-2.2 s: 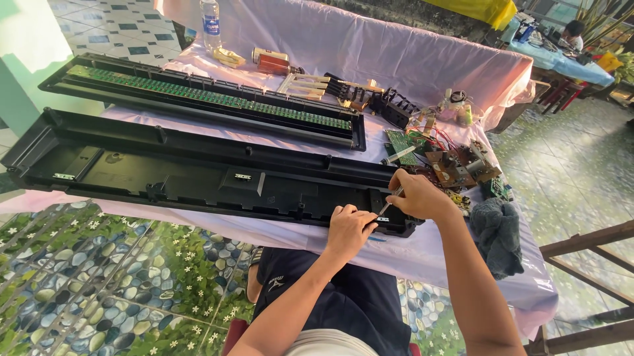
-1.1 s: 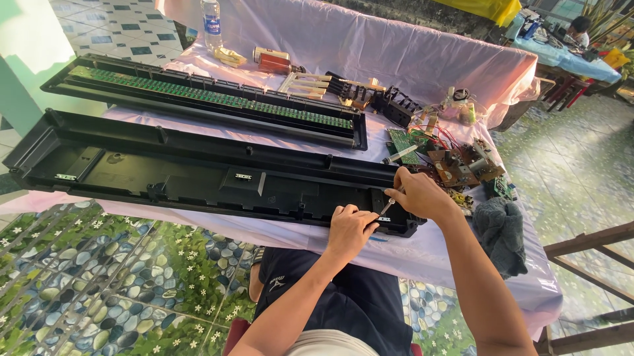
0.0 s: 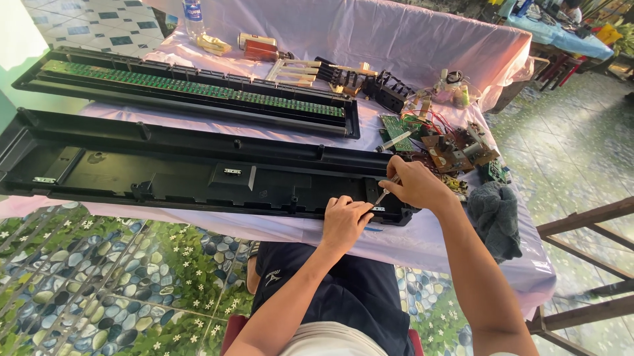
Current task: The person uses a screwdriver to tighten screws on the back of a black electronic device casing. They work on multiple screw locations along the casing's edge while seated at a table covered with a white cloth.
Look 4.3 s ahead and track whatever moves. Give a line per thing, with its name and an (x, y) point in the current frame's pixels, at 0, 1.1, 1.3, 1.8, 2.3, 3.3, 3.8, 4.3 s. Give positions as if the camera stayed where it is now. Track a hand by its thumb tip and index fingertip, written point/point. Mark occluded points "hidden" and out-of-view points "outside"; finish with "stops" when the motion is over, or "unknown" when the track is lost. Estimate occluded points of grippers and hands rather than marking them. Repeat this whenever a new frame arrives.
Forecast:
small screwdriver: (387, 190) (391, 190) (392, 189) (391, 197) (390, 203) hidden hidden hidden
small metal bracket: (378, 209) (378, 209) (378, 209) (378, 209) (378, 209) (378, 209) (377, 210) (432, 186)
left hand: (372, 213)/(372, 207) (374, 214)/(374, 208) (373, 214)/(373, 208) (373, 214)/(373, 209) (372, 215)/(371, 209) (373, 215)/(372, 209) (373, 217)/(370, 209) (356, 211)/(357, 201)
right hand: (386, 185)/(390, 178) (387, 193)/(388, 184) (388, 195)/(389, 185) (391, 185)/(384, 179) (378, 209)/(374, 208) (427, 192)/(426, 186) (387, 212)/(382, 206) (439, 189)/(440, 186)

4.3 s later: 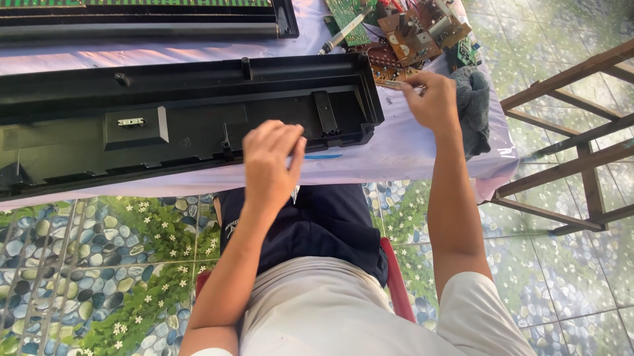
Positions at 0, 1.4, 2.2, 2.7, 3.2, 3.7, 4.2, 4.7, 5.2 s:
small screwdriver: hidden (111, 100) (91, 113) (91, 113) (93, 113) (90, 116) (100, 110) (86, 116) (94, 112)
small metal bracket: (393, 84) (389, 107) stops
left hand: (304, 140)/(302, 128) (118, 148)/(116, 126) (116, 152)/(119, 128) stops
right hand: (401, 87)/(402, 82) (83, 58)/(68, 60) (67, 70)/(49, 72) (65, 70)/(48, 71) (68, 67)/(52, 67) (62, 71)/(42, 76) (70, 61)/(62, 75) (31, 48)/(91, 93) (28, 59)/(84, 84)

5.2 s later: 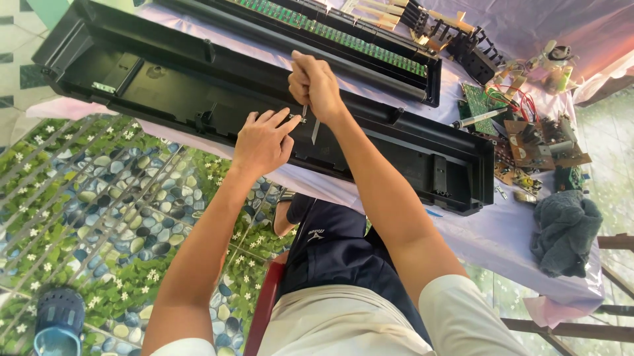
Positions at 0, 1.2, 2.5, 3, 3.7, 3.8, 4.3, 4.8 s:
right hand: (295, 54)/(313, 81) (319, 43)/(305, 74) (299, 44)/(302, 79) (300, 86)/(303, 77) (303, 96)/(304, 85) (312, 93)/(303, 83) (305, 89)/(311, 81) (313, 96)/(307, 82)

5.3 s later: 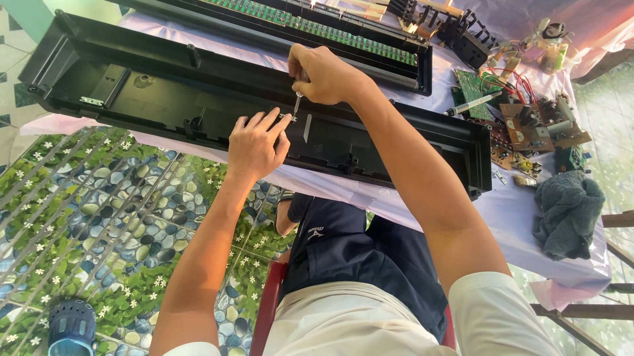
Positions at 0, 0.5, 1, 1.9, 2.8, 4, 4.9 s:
small screwdriver: (299, 94) (298, 94) (299, 91) (329, 120) (346, 132) (339, 138) (530, 186)
right hand: (297, 87)/(294, 75) (286, 94)/(295, 75) (291, 89)/(294, 72) (291, 129)/(295, 119) (293, 144)/(298, 139) (288, 142)/(291, 139) (503, 175)/(505, 179)

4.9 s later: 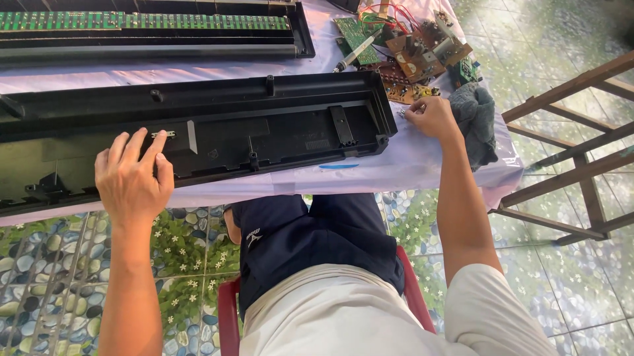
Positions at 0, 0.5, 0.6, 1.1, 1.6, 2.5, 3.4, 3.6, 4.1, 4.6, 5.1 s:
small screwdriver: (432, 114) (433, 100) (425, 86) (171, 97) (109, 117) (117, 119) (140, 112) (132, 115) (127, 122) (122, 127) (135, 124)
left hand: (157, 155)/(163, 135) (153, 157)/(161, 136) (156, 156)/(163, 135) (160, 159)/(158, 140) (152, 160)/(147, 138) (152, 161)/(153, 143) (154, 160)/(154, 141) (154, 160)/(155, 141) (154, 162)/(157, 143) stops
right hand: (406, 112)/(410, 115) (422, 84)/(419, 82) (418, 68)/(410, 69) (143, 68)/(137, 71) (74, 96)/(78, 101) (83, 92)/(86, 97) (123, 100)/(126, 90) (79, 83)/(114, 86) (87, 71)/(126, 99) (59, 94)/(109, 113) (95, 53)/(113, 90)

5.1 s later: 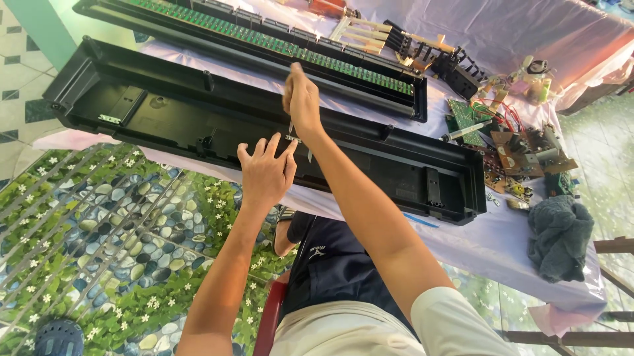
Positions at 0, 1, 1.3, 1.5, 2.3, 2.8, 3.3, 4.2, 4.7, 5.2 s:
small screwdriver: (292, 121) (297, 116) (295, 119) (295, 117) (295, 108) (293, 110) (294, 112) (297, 112) stops
right hand: (297, 65)/(292, 93) (317, 66)/(305, 92) (308, 69)/(297, 94) (295, 80)/(291, 89) (285, 97)/(293, 97) (284, 97)/(291, 98) (286, 94)/(295, 100) (293, 103)/(298, 99) (301, 112)/(299, 106) (292, 114)/(298, 97)

